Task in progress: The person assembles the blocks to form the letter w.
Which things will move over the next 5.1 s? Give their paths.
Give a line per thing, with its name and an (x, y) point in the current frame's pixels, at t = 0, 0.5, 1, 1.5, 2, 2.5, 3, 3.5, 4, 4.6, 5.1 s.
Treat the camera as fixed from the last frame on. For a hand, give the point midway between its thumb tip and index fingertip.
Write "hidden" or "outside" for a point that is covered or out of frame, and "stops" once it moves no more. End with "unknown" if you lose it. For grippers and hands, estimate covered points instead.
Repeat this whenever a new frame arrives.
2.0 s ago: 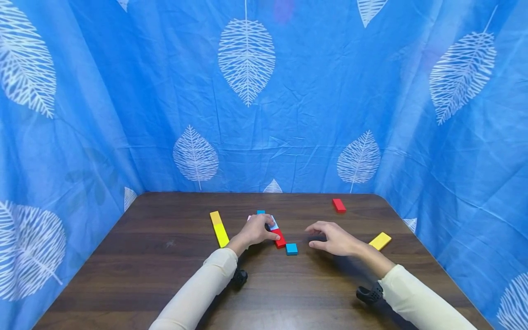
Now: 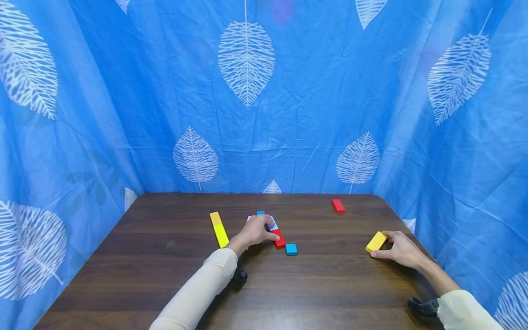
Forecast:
yellow rectangular block: (376, 242) (370, 239) (350, 232) (327, 228) (310, 228) (303, 231) (301, 235) stops
right hand: (381, 245) (375, 241) (353, 234) (330, 228) (313, 228) (305, 231) (302, 236) (302, 235) (302, 235) (311, 222) (323, 206)

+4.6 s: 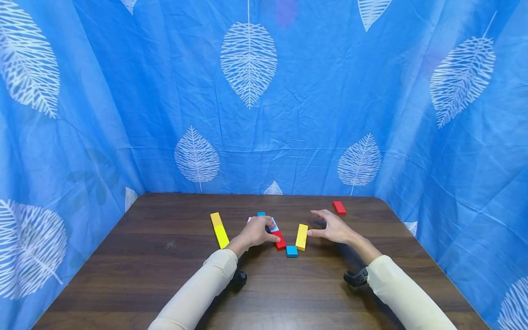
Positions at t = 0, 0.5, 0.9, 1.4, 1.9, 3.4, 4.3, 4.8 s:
red rectangular block: (339, 208) (339, 208) (339, 208) (339, 207) (338, 209) (307, 217) stops
right hand: (312, 222) (324, 207) (335, 205) (340, 209) (341, 210) (309, 217) stops

